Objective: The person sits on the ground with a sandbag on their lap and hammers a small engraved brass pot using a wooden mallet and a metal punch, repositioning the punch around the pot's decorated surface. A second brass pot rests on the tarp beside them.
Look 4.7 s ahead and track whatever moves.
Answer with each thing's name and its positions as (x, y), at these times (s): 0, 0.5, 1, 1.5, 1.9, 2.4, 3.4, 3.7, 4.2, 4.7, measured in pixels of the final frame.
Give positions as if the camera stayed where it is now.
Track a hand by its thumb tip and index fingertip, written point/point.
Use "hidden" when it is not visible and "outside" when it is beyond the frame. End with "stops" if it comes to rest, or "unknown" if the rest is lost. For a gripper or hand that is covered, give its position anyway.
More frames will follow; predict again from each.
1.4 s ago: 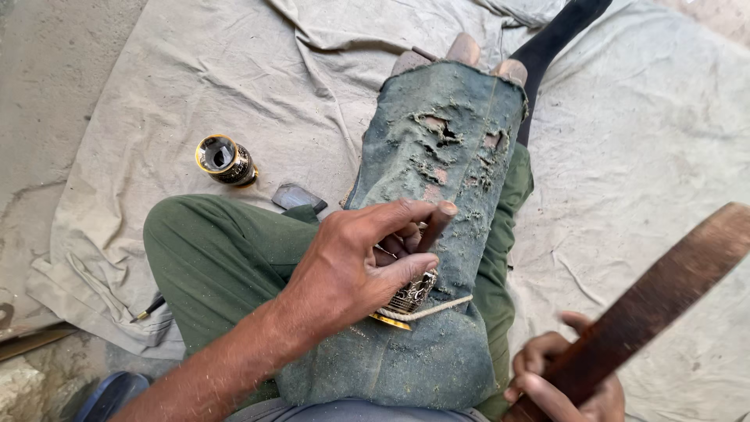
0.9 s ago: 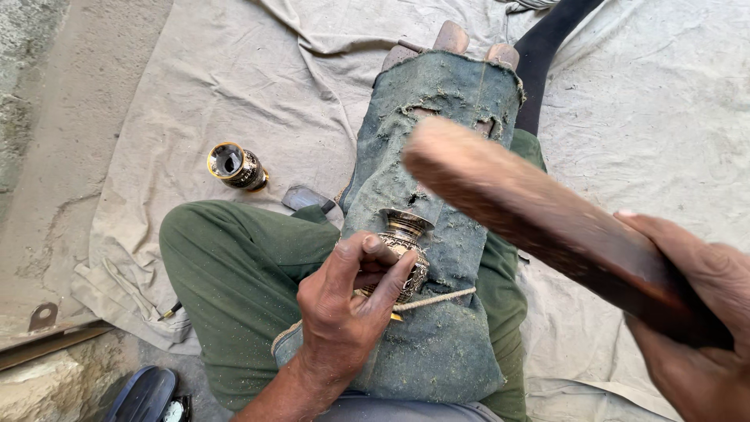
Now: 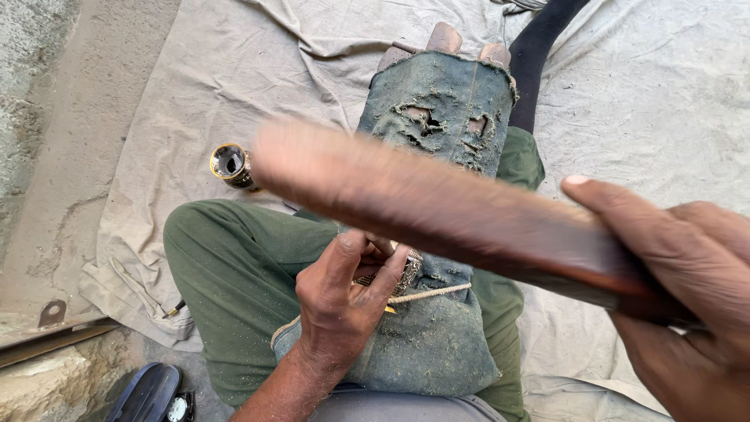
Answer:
dark wooden mallet stick: (480, 225) (482, 231) (449, 226) (446, 202) (463, 221) (468, 205) (508, 166) (576, 175) (699, 179) (624, 204)
metal punch: (380, 244) (376, 238) (375, 235) (375, 232) (375, 234) (376, 231) (382, 226) (367, 219) (398, 247) (383, 191)
left hand: (403, 254)/(382, 232) (399, 250)/(379, 226) (396, 248)/(377, 218) (397, 247)/(377, 213) (396, 246)/(376, 212) (397, 244)/(380, 213) (399, 242)/(382, 217) (392, 238)/(375, 204) (426, 278)/(414, 230) (407, 202)/(399, 175)
right hand: (602, 280)/(578, 181) (595, 276)/(571, 184) (558, 273)/(545, 182) (551, 265)/(547, 174) (565, 266)/(554, 178) (573, 265)/(563, 168) (579, 251)/(615, 165) (615, 245)/(640, 178) (596, 302)/(643, 195) (571, 252)/(599, 189)

